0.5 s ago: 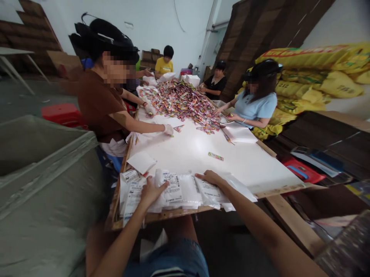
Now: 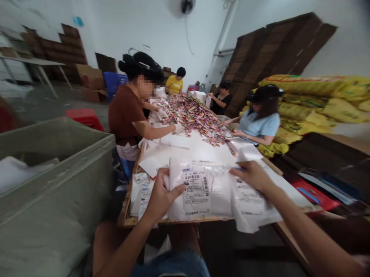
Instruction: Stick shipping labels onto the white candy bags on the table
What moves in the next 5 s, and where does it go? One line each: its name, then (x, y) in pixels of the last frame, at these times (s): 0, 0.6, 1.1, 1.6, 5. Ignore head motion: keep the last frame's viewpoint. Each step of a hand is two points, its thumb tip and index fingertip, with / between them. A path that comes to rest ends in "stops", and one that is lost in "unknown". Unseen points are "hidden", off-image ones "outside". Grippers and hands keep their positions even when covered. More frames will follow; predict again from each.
strip of shipping labels: (145, 196) (145, 196) (145, 196) (149, 205) hidden
bunch of labeled white candy bags: (251, 196) outside hidden hidden hidden
white candy bag: (287, 191) (287, 191) (287, 191) (202, 185) hidden
right hand: (228, 167)/(242, 176) outside (175, 173)/(176, 171) (198, 184)/(206, 177) unknown

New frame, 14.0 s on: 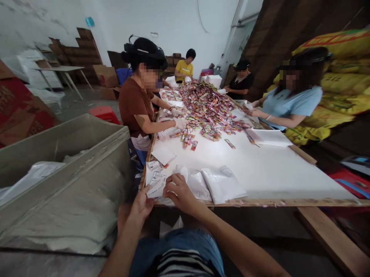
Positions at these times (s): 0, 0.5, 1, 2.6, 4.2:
strip of shipping labels: (156, 185) (155, 191) (164, 188) (164, 186) hidden
white candy bag: (223, 185) (223, 185) (223, 185) (206, 177) (232, 182)
right hand: (167, 192)/(168, 195) (187, 177)/(188, 169) (176, 194)/(173, 187) (217, 195)/(211, 174) (220, 183)/(217, 186)

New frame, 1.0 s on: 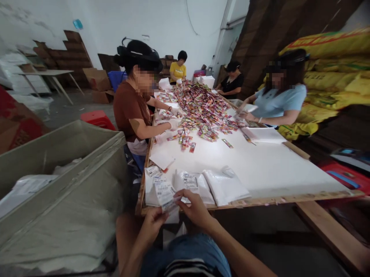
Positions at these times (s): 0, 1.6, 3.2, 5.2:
strip of shipping labels: (166, 196) (165, 194) hidden (173, 199)
white candy bag: (227, 186) (207, 181) (236, 185) (236, 185)
right hand: (178, 202)/(175, 195) (220, 198)/(212, 177) (225, 189)/(223, 192) (185, 198)/(181, 185)

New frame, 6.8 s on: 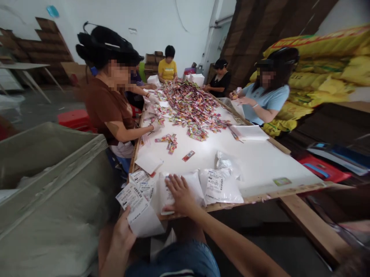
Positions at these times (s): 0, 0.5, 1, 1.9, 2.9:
strip of shipping labels: (138, 209) (137, 206) (144, 205) (142, 210) (154, 196)
white candy bag: (180, 192) (173, 192) stops
white candy bag: (228, 163) (213, 175) (198, 187) (199, 193) hidden
left hand: (132, 208)/(135, 203) (134, 204)/(133, 198) (143, 208)/(137, 193) (132, 202)/(134, 195) (153, 198)/(157, 196)

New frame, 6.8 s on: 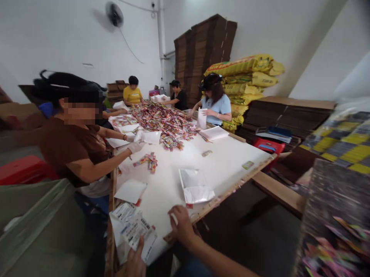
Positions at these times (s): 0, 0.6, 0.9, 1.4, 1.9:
strip of shipping labels: (139, 233) (140, 232) (138, 235) (134, 229) (136, 224)
white candy bag: hidden hidden (178, 191) (171, 218) (171, 218)
white candy bag: (195, 186) (195, 186) (195, 186) (199, 184) (187, 153)
left hand: (138, 236)/(139, 232) (143, 234)/(139, 229) (138, 235)/(137, 226) (139, 231)/(136, 225) (148, 229)/(145, 224)

